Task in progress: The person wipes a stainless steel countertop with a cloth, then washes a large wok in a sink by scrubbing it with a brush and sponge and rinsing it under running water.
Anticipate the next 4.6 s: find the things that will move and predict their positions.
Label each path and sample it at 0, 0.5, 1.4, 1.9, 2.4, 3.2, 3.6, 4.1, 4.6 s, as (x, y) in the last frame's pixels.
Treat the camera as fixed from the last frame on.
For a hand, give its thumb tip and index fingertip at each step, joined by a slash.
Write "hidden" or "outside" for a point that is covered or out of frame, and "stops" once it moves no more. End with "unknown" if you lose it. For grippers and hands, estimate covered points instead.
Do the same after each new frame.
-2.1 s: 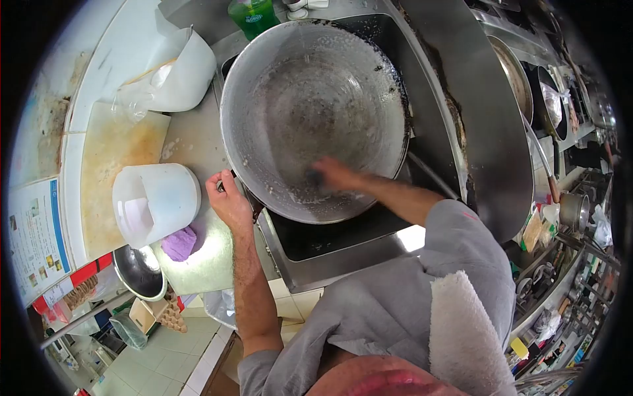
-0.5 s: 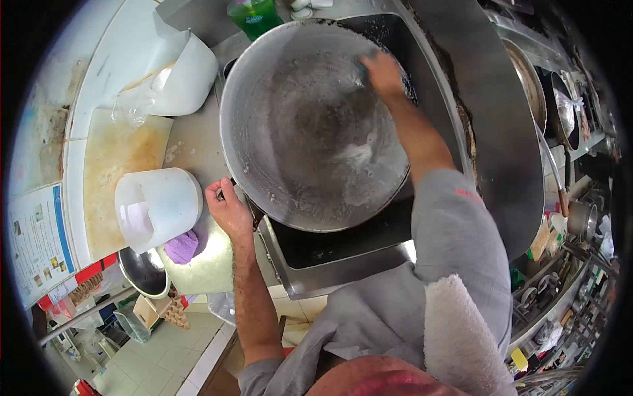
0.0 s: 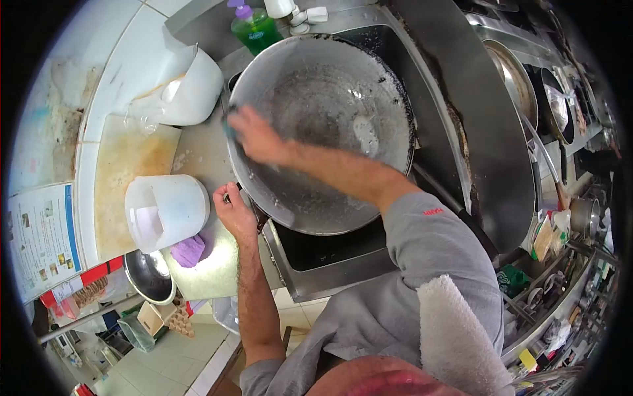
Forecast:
large metal wok: (320, 134) (308, 134) (305, 157) (315, 151) (315, 144) (311, 146) (307, 145) (306, 143) (308, 139)
blue scrubbing sponge: (230, 124) (357, 58) (235, 183) (299, 203) (376, 79) (291, 190) (359, 120) (320, 83) (266, 104)
left hand: (231, 184)/(233, 189) (230, 183)/(230, 188) (215, 191)/(224, 193) (226, 183)/(228, 193) stops
right hand: (246, 119)/(236, 107) (350, 61)/(359, 53) (250, 200)/(239, 188) (313, 216)/(309, 205) (384, 94)/(379, 85) (303, 190)/(291, 184) (363, 129)/(356, 118) (320, 91)/(321, 81) (281, 106)/(272, 101)

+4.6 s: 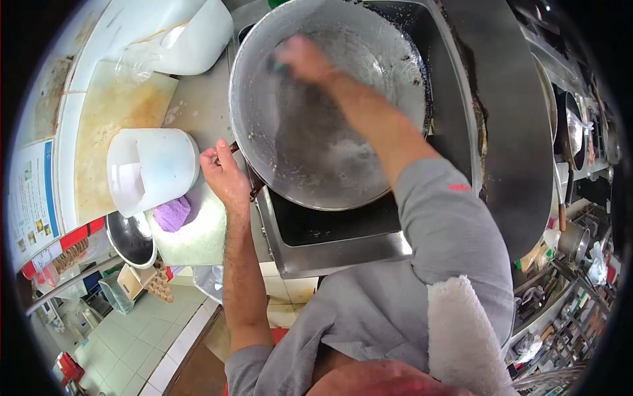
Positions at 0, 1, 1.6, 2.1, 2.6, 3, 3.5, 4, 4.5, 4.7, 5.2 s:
blue scrubbing sponge: (278, 60) (376, 15) (357, 4) (258, 68) (389, 115) (384, 151) (203, 112) (116, 166) (116, 166) hidden hidden
translucent white plastic tub: (152, 169) (152, 169) (152, 169) (152, 169) (152, 169) (152, 169) (152, 169) (135, 167) stops
left hand: (221, 142)/(224, 154) (220, 142)/(222, 153) (218, 140)/(220, 150) (215, 142)/(221, 151) (216, 141)/(221, 150) (217, 142)/(220, 151) (204, 198)/(187, 200) (146, 202)/(126, 203) (172, 209)/(147, 217) (183, 208)/(155, 213) (242, 163)/(222, 145)
right hand: (294, 65)/(285, 58) (363, 20)/(371, 18) (350, 9)/(357, 0) (250, 89)/(254, 70) (395, 117)/(386, 110) (383, 153)/(381, 143) (176, 157)/(175, 132) (225, 245)/(212, 234) (173, 138)/(163, 121) (185, 118)/(185, 99) outside

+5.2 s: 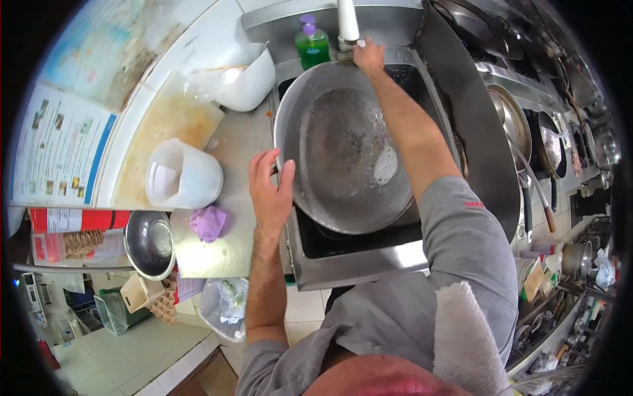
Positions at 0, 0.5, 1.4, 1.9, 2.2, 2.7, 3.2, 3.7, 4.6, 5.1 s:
left hand: (292, 164)/(278, 151) (357, 64)/(361, 66) (341, 69)/(323, 58) (291, 114)/(280, 115) (290, 133)/(281, 128) (351, 74)/(353, 72) (362, 76)/(365, 77) (300, 74)/(288, 69) (351, 90)/(347, 86) (347, 73)/(352, 71)
right hand: (348, 46)/(361, 37) (348, 48)/(355, 42) (344, 64)/(355, 55) (350, 71)/(364, 68) (354, 84)/(347, 82) (394, 159)/(393, 145) (380, 150)/(380, 134) (283, 127)/(295, 113) (325, 194)/(318, 182) (389, 166)/(382, 148)

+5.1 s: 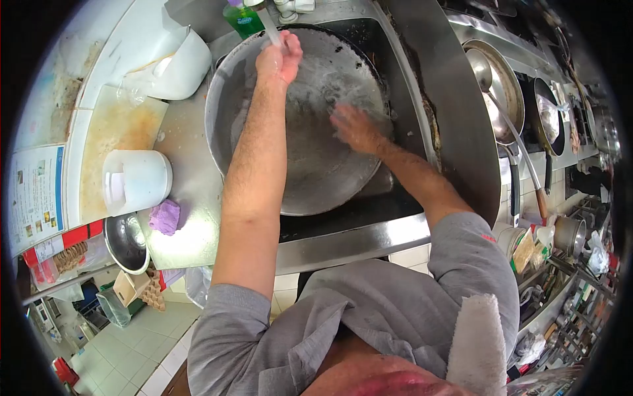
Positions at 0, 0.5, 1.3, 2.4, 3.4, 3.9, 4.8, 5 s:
purple cloth: (165, 217) (165, 217) (167, 210) (201, 134) (151, 244) stops
left hand: (280, 39)/(287, 35) (241, 172)/(224, 158) (168, 205)/(150, 208) (202, 146)/(193, 135) (248, 132)/(235, 116) (286, 37)/(294, 34) (287, 58)/(288, 53) (242, 149)/(221, 135)
right hand: (347, 134)/(338, 115) (353, 113)/(344, 94) (290, 57)/(292, 54) (301, 62)/(296, 60) (247, 177)/(243, 156) (348, 71)/(339, 54) (345, 152)/(343, 135) (332, 147)/(332, 129)

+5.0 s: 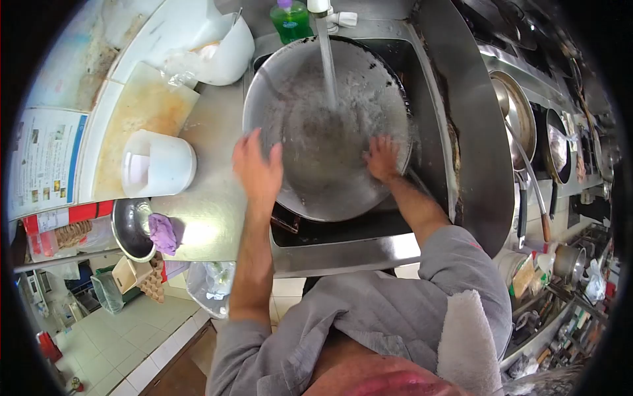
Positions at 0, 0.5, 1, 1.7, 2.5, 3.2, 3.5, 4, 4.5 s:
large metal wok: (327, 128) (327, 128) (326, 143) (299, 129) (330, 142) stops
left hand: (281, 148)/(262, 132) (281, 209)/(267, 209) (244, 178)/(250, 184) (163, 156)/(199, 148) (338, 66)/(340, 63) (327, 70)/(331, 71) (335, 53)/(337, 51) (326, 54)/(328, 52) (234, 121)/(232, 130)
right hand: (356, 159)/(358, 142) (295, 51)/(311, 42) (362, 138)/(368, 123) (373, 143)/(380, 140) (341, 81)/(336, 76) (342, 75)/(359, 65) (283, 165)/(277, 144) (382, 147)/(382, 128) (305, 132)/(300, 125)

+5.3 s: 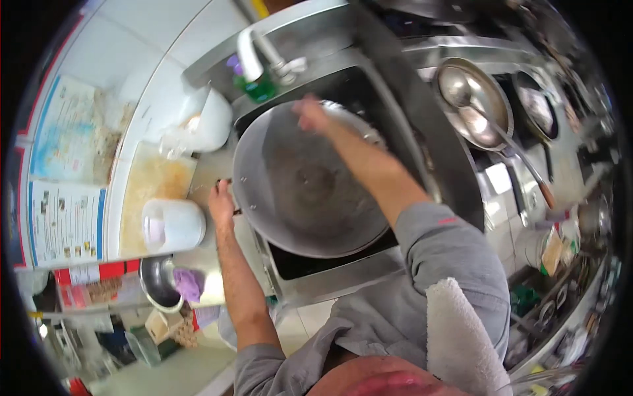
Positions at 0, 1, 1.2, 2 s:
large metal wok: (315, 178) (315, 363) outside outside
left hand: (223, 181)/(227, 189) outside outside outside
right hand: (293, 104)/(295, 105) (403, 307)/(388, 293) (410, 330)/(373, 317) outside

